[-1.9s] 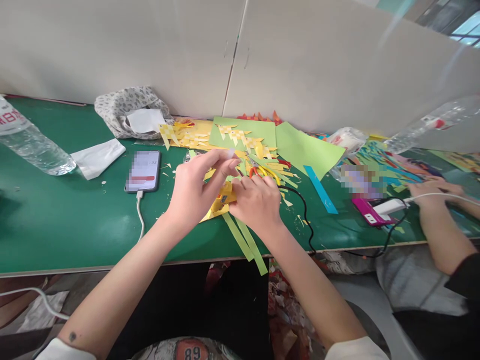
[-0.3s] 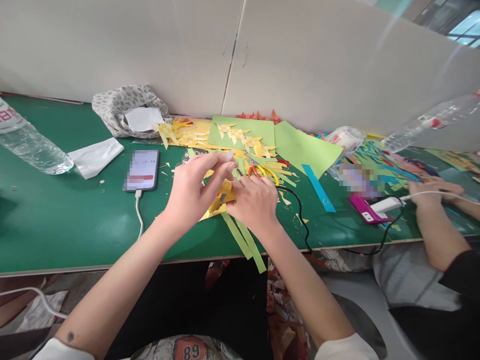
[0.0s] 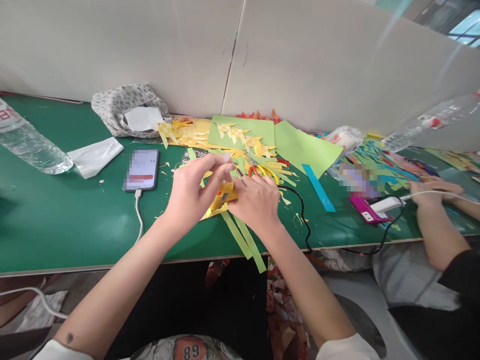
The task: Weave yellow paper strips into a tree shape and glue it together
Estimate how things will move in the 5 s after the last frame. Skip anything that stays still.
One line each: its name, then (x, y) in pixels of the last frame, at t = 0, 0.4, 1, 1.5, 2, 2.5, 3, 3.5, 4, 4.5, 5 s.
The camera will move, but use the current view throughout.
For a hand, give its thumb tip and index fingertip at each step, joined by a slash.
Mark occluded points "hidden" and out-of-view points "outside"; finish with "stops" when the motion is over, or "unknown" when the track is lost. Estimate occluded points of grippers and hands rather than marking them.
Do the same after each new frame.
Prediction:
yellow hot glue gun: (224, 192) (223, 192) (223, 192) (225, 190) (225, 192) (236, 192) (232, 195) (231, 197) (239, 195) (249, 187) (253, 189)
woven yellow paper strip piece: (214, 209) (214, 209) (214, 209) (214, 209) (205, 204) stops
left hand: (230, 167)/(230, 176) (231, 167)/(231, 175) (228, 163)/(228, 173) (235, 164)/(240, 161) (202, 210)/(197, 198) (192, 215)/(198, 216) (190, 215)/(197, 217) (190, 215)/(197, 216) (192, 213)/(197, 213) (199, 217)/(199, 213) (216, 236)/(211, 214)
right hand: (235, 189)/(236, 191) (235, 192)/(233, 190) (237, 191)/(232, 188) (234, 188)/(234, 186) (239, 191)/(234, 185) (244, 195)/(244, 189) (239, 198)/(239, 190) (239, 198)/(238, 191) (241, 197)/(243, 192) (248, 196)/(256, 196) (254, 198)/(260, 197)

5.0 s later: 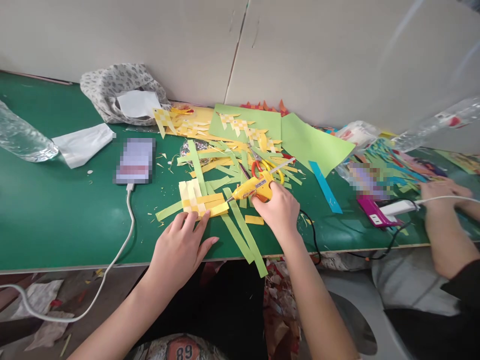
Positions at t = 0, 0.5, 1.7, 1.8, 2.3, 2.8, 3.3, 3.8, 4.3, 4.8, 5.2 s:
yellow hot glue gun: (257, 186) (263, 184) (269, 182) (266, 182) (259, 183) stops
woven yellow paper strip piece: (200, 201) (201, 202) (200, 190) (195, 187) (196, 191) (205, 189) (207, 188) (207, 188) (205, 186) (197, 172) (184, 152)
light green paper strip: (169, 210) (169, 210) (169, 210) (169, 210) (169, 210) (169, 210) (169, 210) (169, 210) (169, 210) (169, 210) (205, 193)
left hand: (215, 237)/(211, 212) (215, 236)/(213, 213) (196, 203)/(191, 207) (191, 197)/(187, 204) (185, 187)/(183, 194) (200, 182)/(196, 187) (200, 188)/(207, 180) (200, 188)/(205, 181) (200, 183)/(201, 185) (195, 171)/(197, 165) (186, 158)/(186, 148)
right hand: (257, 196)/(265, 195) (263, 194)/(272, 194) (262, 191)/(273, 193) (260, 192)/(272, 194) (264, 183)/(273, 172) (202, 159)/(206, 150) (207, 158)/(207, 154) (206, 162)/(211, 148) (209, 154)/(215, 145) (225, 147)/(226, 144) (185, 245)/(191, 219)

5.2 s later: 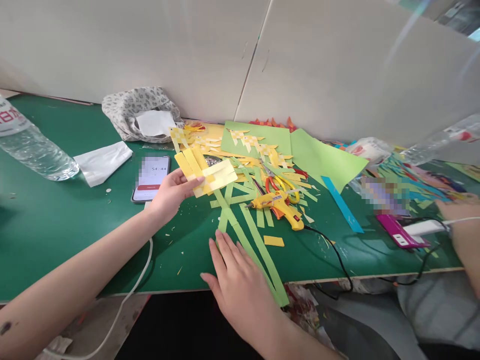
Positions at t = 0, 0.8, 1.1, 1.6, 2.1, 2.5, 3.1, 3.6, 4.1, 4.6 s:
yellow hot glue gun: (278, 205) (278, 205) (278, 205) (278, 205) (276, 204) (279, 199) (285, 168) (242, 184) stops
woven yellow paper strip piece: (204, 173) (218, 218) (218, 219) (214, 218) (218, 220) stops
light green paper strip: (224, 215) (223, 187) stops
left hand: (206, 179)/(204, 169) (217, 211)/(206, 209) (214, 213)/(219, 190) (212, 213)/(218, 210) (204, 214)/(218, 204) (207, 216)/(216, 214) (209, 216)/(214, 211) (206, 218)/(209, 219) stops
right hand: (205, 273)/(210, 242) (256, 212)/(254, 211) (258, 212)/(255, 209) (219, 230)/(214, 217) (271, 214)/(285, 198) (279, 207)/(291, 195) (285, 179)/(302, 162) (248, 193)/(250, 179) (245, 193)/(245, 184) (246, 193)/(249, 184)

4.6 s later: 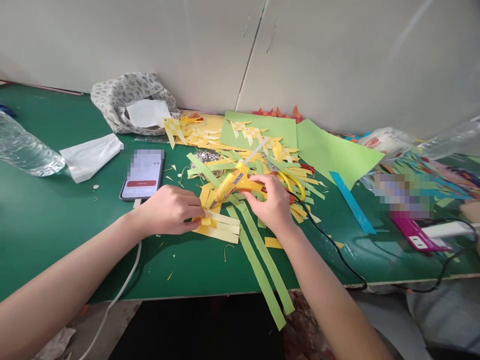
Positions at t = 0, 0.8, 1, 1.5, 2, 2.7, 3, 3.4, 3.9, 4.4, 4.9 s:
yellow hot glue gun: (236, 181) (236, 181) (234, 182) (250, 172) (257, 167) (261, 170) (258, 179) (246, 185) (245, 186) (244, 185) (255, 181)
left hand: (201, 215)/(201, 218) (201, 214)/(200, 218) (200, 215)/(201, 219) (204, 211)/(201, 200) (206, 211)/(201, 214) (219, 212)/(214, 211) (212, 208)/(212, 210) (206, 210)/(205, 212) (205, 210)/(205, 213) (204, 210)/(205, 214) (207, 214)/(210, 213)
right hand: (245, 190)/(248, 180) (243, 191)/(247, 182) (242, 192)/(245, 183) (249, 183)/(266, 171) (257, 179)/(278, 169) (262, 179)/(282, 167) (258, 190)/(273, 172) (251, 195)/(260, 182) (254, 193)/(261, 188) (254, 194)/(262, 191) (253, 186)/(262, 180)

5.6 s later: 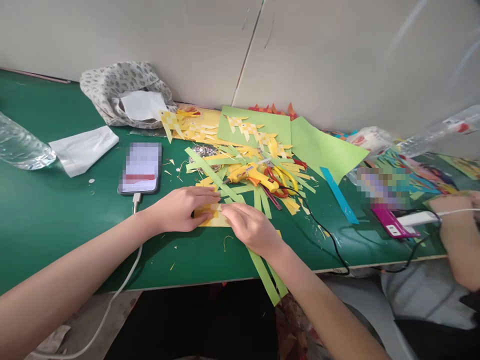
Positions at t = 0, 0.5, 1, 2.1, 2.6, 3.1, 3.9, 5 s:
woven yellow paper strip piece: (212, 211) (211, 212) (210, 211) (213, 210) (217, 211) (214, 210) (211, 212) (210, 199)
left hand: (209, 215)/(222, 203) (207, 215)/(221, 203) (207, 213)/(221, 203) (211, 212)/(211, 214) (211, 215)/(209, 217) (208, 217)/(210, 217) (208, 223)/(211, 209) (205, 206)/(204, 205)
right hand: (229, 215)/(221, 215) (228, 216)/(222, 219) (226, 217)/(222, 221) (235, 219)/(221, 215) (241, 222)/(244, 218) (229, 223)/(237, 220) (222, 212)/(238, 229) (253, 183)/(259, 171)

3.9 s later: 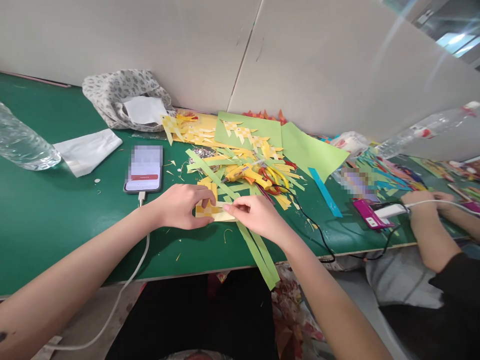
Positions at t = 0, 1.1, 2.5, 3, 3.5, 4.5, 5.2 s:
yellow hot glue gun: (249, 175) (245, 172) (232, 179) (232, 178) (236, 177) (244, 174) (246, 175)
woven yellow paper strip piece: (212, 207) (210, 196) stops
long light green paper strip: (254, 252) (254, 252) (254, 252) (254, 252) (254, 252) (254, 252) (237, 193)
long light green paper strip: (263, 251) (263, 251) (263, 251) (263, 251) (263, 251) (263, 251) (246, 193)
left hand: (210, 217)/(212, 205) (207, 202)/(206, 201) (202, 201)/(203, 205) (201, 202)/(203, 206) (200, 202)/(203, 205) (209, 204)/(204, 205) (209, 205)/(204, 204)
right hand: (223, 206)/(237, 221) (249, 181)/(254, 170) (245, 185)/(244, 180) (244, 185)/(243, 180) (244, 186)/(245, 179) (247, 180)/(251, 170) (232, 235)/(233, 204)

